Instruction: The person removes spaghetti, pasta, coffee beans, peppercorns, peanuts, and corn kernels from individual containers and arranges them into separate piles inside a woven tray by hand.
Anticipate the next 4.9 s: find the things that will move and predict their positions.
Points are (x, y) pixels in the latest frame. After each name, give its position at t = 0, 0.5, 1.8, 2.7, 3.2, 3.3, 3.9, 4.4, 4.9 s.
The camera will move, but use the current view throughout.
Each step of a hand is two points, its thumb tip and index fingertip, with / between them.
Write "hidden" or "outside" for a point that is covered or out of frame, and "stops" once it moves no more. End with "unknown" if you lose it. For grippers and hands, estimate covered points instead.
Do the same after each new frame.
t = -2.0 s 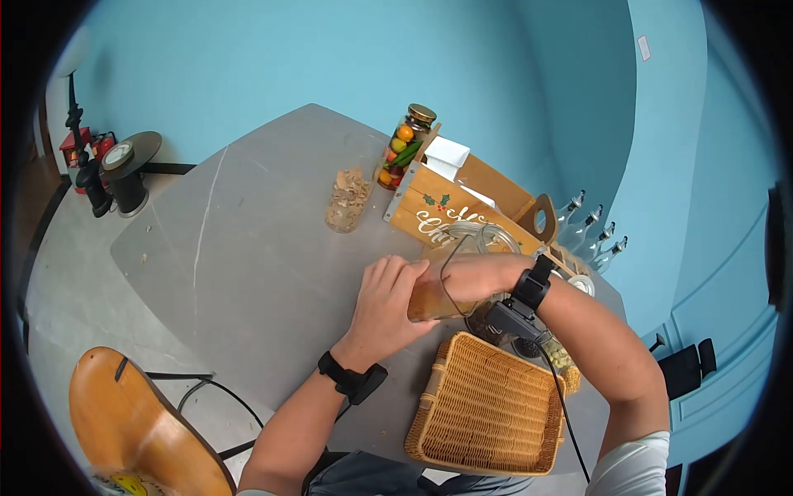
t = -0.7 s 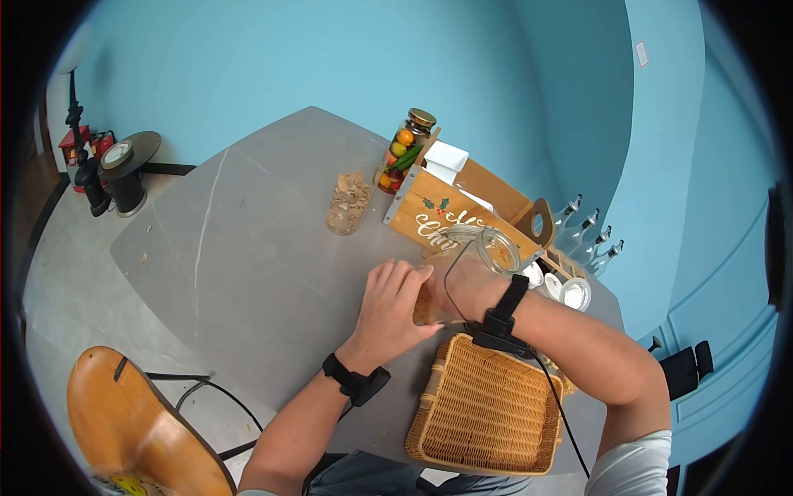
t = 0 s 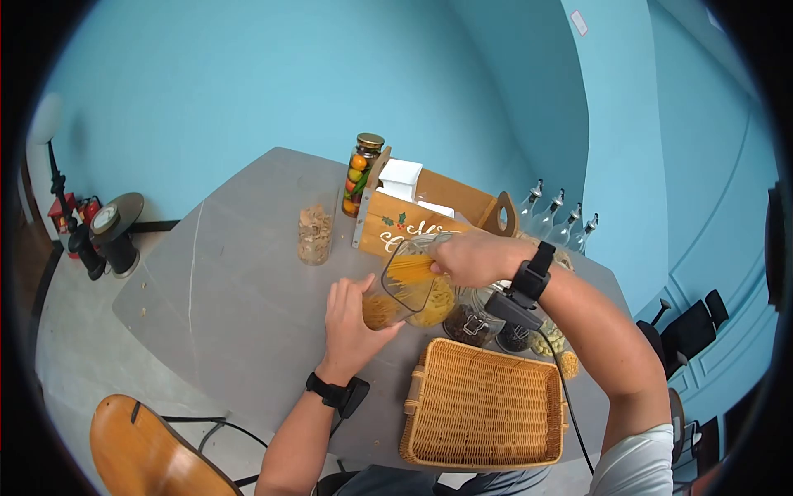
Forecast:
tall clear spaghetti container: (396, 295) (400, 302) (361, 279) (367, 265) stops
bundle of dry spaghetti: (413, 268) (416, 282) (485, 419) (502, 406) (506, 402) (501, 402) (473, 442) (457, 451) (448, 450)
left hand: (397, 323)/(374, 279) (398, 325)/(378, 281) (391, 295)/(359, 269) (487, 410)/(481, 402) (515, 412)/(503, 406) (507, 421)/(502, 410) (493, 446)/(471, 442) (455, 439)/(448, 439) (464, 430)/(460, 427)
right hand: (445, 271)/(448, 265) (438, 292)/(449, 285) (501, 429)/(497, 432) (510, 414)/(508, 409) (553, 374)/(528, 377) (552, 377)/(527, 378) (517, 398)/(500, 400) (479, 441)/(473, 427) (489, 436)/(482, 432)

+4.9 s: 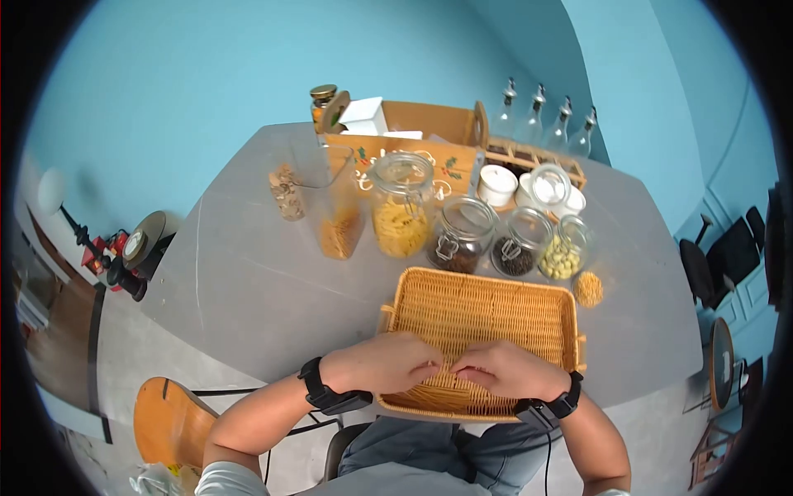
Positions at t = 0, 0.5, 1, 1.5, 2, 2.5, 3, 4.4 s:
handful of penne pasta: hidden hidden hidden hidden hidden hidden (362, 162) (403, 312)
left hand: (431, 372)/(430, 369) (392, 203)/(388, 186) (381, 238)/(378, 223) (385, 233)/(382, 223) (382, 215)/(371, 208) (381, 207)/(372, 195) (380, 199)/(368, 191) (398, 293)/(402, 285)
right hand: (465, 381)/(458, 375) (416, 160)/(406, 152) (401, 225)/(402, 222) (398, 237)/(393, 235) (385, 211)/(389, 208) (374, 206)/(380, 200) (380, 174)/(387, 169) (394, 326)/(414, 294)

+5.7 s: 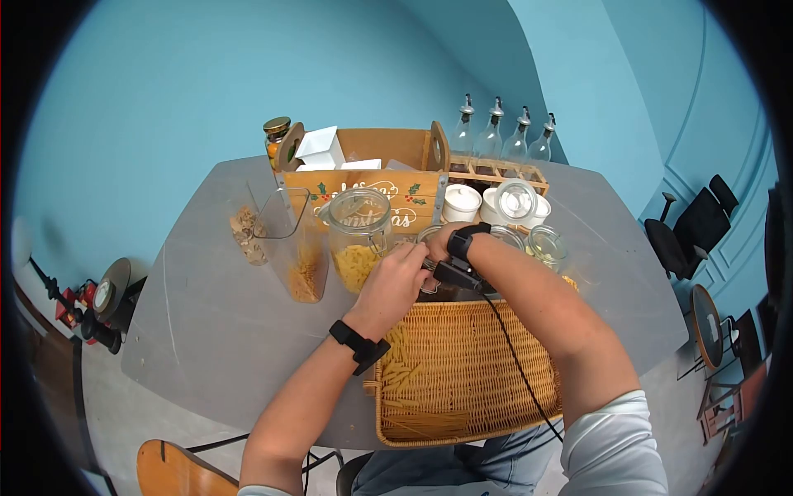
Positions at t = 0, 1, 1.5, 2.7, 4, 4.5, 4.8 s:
handful of brown coffee beans: hidden hidden (434, 336) (462, 343) stops
left hand: (426, 274)/(427, 254) (425, 275)/(426, 261) (407, 387)/(419, 365) (423, 384)/(419, 344) (468, 274)/(488, 234) (476, 281)/(485, 232) (480, 318)/(495, 282)
right hand: (432, 262)/(430, 257) (442, 251)/(440, 248) (439, 345)/(434, 340) (447, 388)/(456, 337) (475, 272)/(485, 266) (483, 247)/(486, 249) (502, 246)/(497, 246)

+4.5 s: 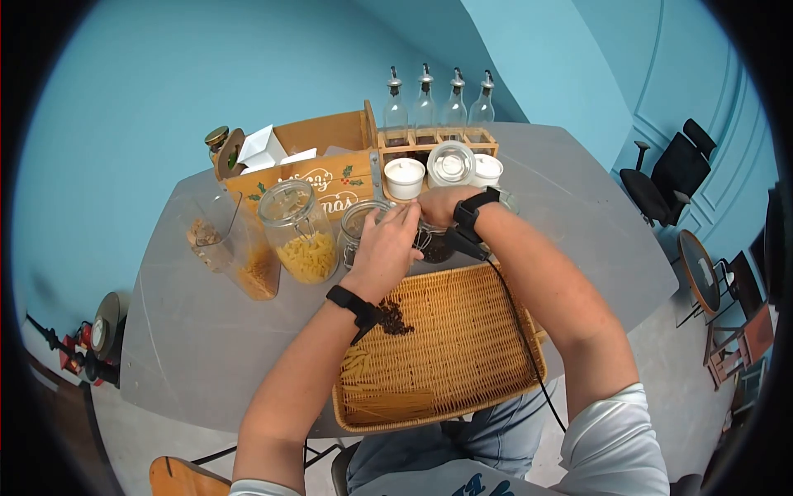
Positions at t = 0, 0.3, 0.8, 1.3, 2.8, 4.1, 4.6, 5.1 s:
handful of black peppercorns: hidden (434, 211) (438, 307) (434, 314) (442, 322) stops
left hand: (417, 254)/(415, 202) (423, 291)/(431, 252) (396, 352)/(408, 320) (400, 362)/(409, 337) (416, 362)/(415, 323) (467, 241)/(480, 214) (464, 245)/(478, 214) (458, 246)/(477, 216)
right hand: (425, 218)/(431, 219) (442, 213)/(439, 214) (441, 312)/(433, 317) (436, 310)/(430, 304) (457, 373)/(468, 325) (494, 217)/(489, 214) (476, 215)/(479, 212) (498, 204)/(498, 198)

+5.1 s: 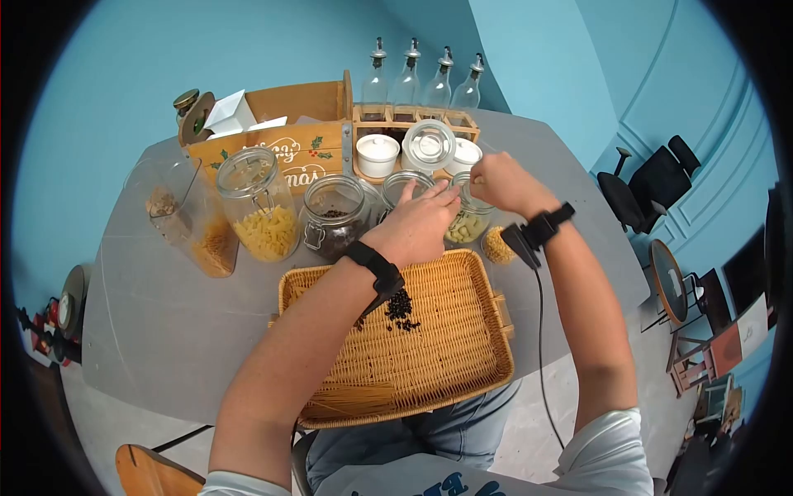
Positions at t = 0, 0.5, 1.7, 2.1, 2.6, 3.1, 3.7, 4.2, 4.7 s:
handful of pale peanuts: (476, 186) (439, 279) (465, 290) stops
handful of pale peanuts: hidden hidden hidden hidden (458, 196) (453, 274) (464, 272) stops
left hand: (429, 231)/(452, 201) (423, 279)/(421, 279) (409, 308)/(421, 288) (410, 307)/(421, 284) (410, 308)/(426, 284) (435, 323)/(442, 301) (444, 325)/(449, 306) (506, 259)/(521, 222) (493, 254)/(514, 221)
right hand: (476, 191)/(476, 184) (441, 286)/(438, 271) (459, 211)/(463, 201) (461, 228)/(466, 212) (465, 202)/(464, 199) (459, 276)/(455, 269) (533, 228)/(523, 223) (513, 240)/(512, 230) (502, 247)/(509, 242)

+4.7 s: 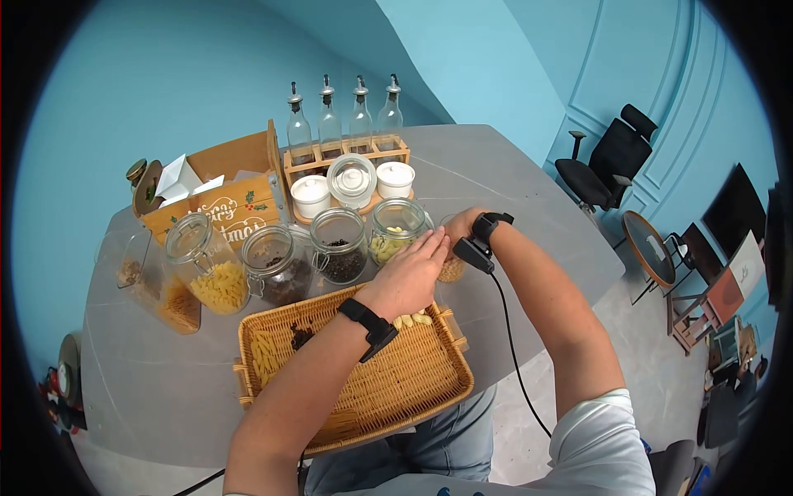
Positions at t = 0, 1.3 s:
left hand: (428, 273)/(443, 236) (382, 306)/(388, 300)
right hand: (445, 262)/(453, 255) (434, 335)/(429, 341)

